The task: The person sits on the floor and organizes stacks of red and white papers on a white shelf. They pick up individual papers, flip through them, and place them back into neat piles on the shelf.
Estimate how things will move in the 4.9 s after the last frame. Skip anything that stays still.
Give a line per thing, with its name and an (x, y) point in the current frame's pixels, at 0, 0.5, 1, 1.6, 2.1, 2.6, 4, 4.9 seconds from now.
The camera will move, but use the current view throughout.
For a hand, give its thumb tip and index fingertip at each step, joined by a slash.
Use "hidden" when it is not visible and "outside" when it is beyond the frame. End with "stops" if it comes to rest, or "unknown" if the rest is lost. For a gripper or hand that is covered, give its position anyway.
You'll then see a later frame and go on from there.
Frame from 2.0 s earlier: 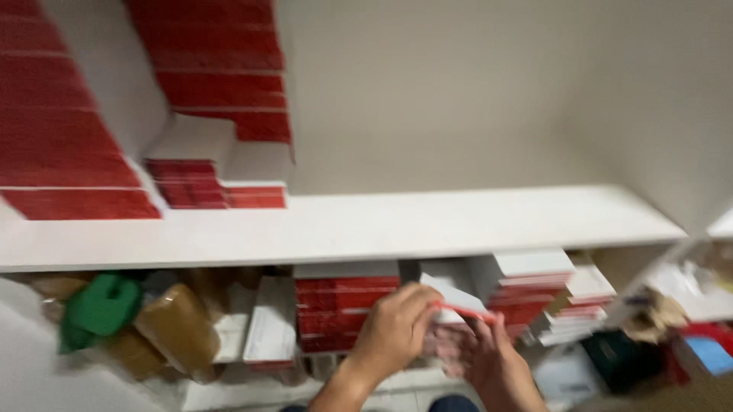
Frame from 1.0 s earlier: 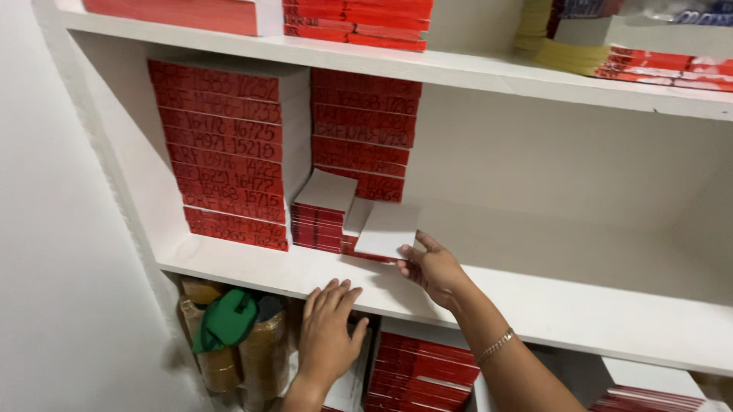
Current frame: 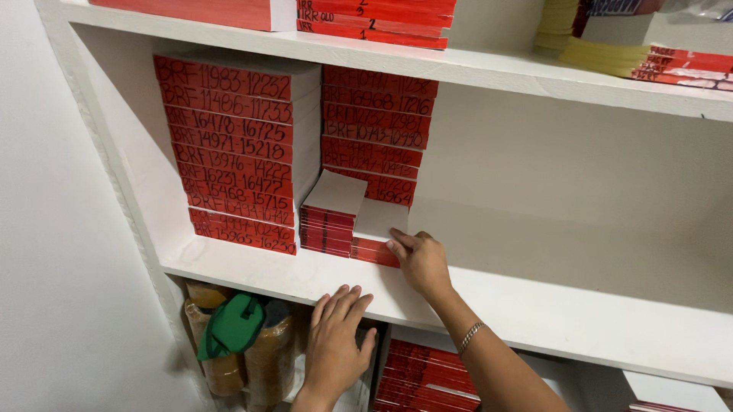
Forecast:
white paper pad with red binding: hidden hidden (547, 392) (547, 392) (547, 392) (551, 393) (394, 255) (382, 222)
left hand: (372, 329)/(372, 298) (372, 328)/(373, 298) (384, 331)/(381, 305) outside/(554, 407) outside/(536, 389) outside/(524, 394) (375, 293)/(361, 263) (362, 295)/(356, 260)
right hand: (390, 241)/(392, 229) (391, 246)/(397, 228) (529, 354)/(534, 324) outside outside outside (419, 282)/(430, 255) (391, 246)/(399, 234)

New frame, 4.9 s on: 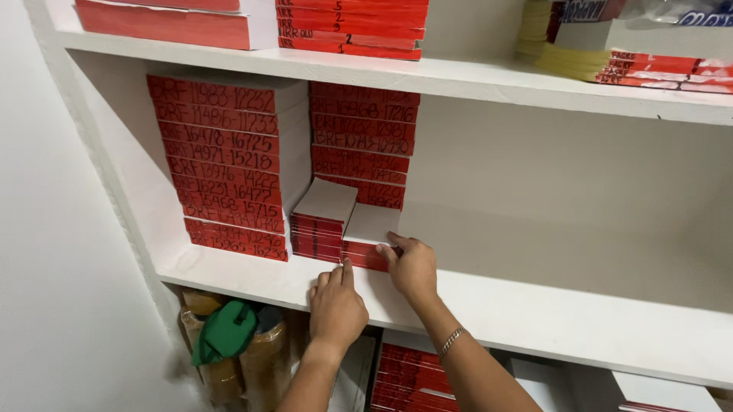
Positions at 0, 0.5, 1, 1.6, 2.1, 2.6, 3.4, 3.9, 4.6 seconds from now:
white paper pad with red binding: hidden hidden (553, 398) (553, 398) (553, 398) (546, 411) (517, 385) (393, 245) (370, 227)
left hand: (352, 293)/(347, 259) (353, 292)/(348, 259) (354, 290)/(349, 261) outside outside/(520, 408) outside/(507, 408) (478, 400)/(486, 376) (359, 297)/(353, 276) (360, 296)/(355, 284)
right hand: (379, 246)/(388, 234) (380, 245)/(387, 234) (459, 308)/(467, 281) outside outside outside outside (412, 274)/(415, 261) (378, 249)/(381, 234)

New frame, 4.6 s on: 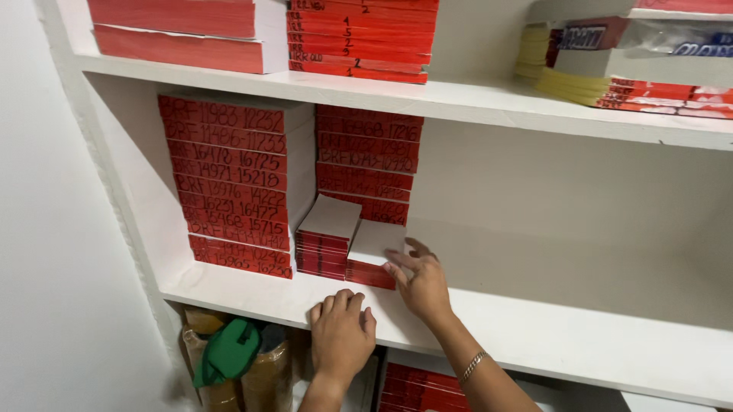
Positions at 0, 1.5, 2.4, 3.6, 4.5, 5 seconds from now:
white paper pad with red binding: hidden outside outside outside (392, 250) (383, 240)
left hand: (369, 313)/(363, 300) (382, 325)/(379, 302) outside outside/(532, 380) (372, 315)/(352, 272) (373, 314)/(349, 265)
right hand: (386, 265)/(389, 250) (492, 385)/(487, 365) outside outside (399, 271)/(413, 251) (389, 261)/(396, 248)

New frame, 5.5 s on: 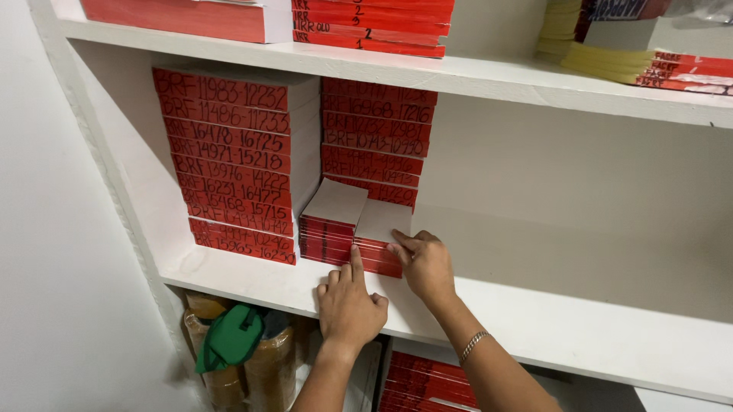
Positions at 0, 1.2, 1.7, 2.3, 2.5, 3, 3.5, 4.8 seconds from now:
white paper pad with red binding: hidden outside outside (548, 410) outside outside outside (385, 228)
left hand: (377, 297)/(352, 245) (412, 322)/(410, 291) outside outside outside outside outside (371, 304)/(347, 248)
right hand: (390, 245)/(394, 230) (566, 385)/(568, 361) outside outside outside outside outside (398, 249)/(411, 237)

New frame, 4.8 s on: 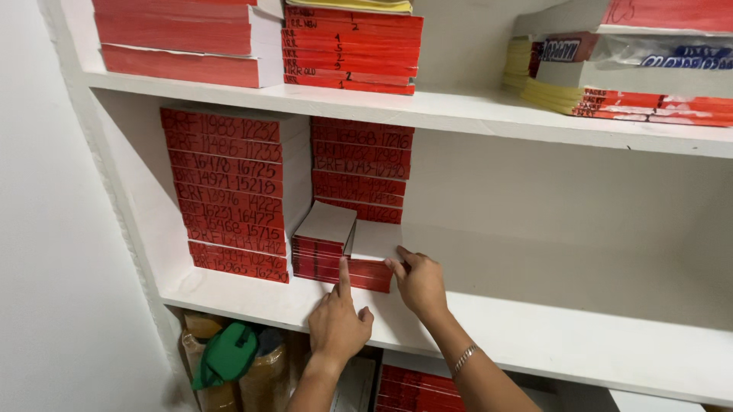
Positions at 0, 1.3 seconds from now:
right hand: (387, 259)/(399, 248) (439, 306)/(452, 275)

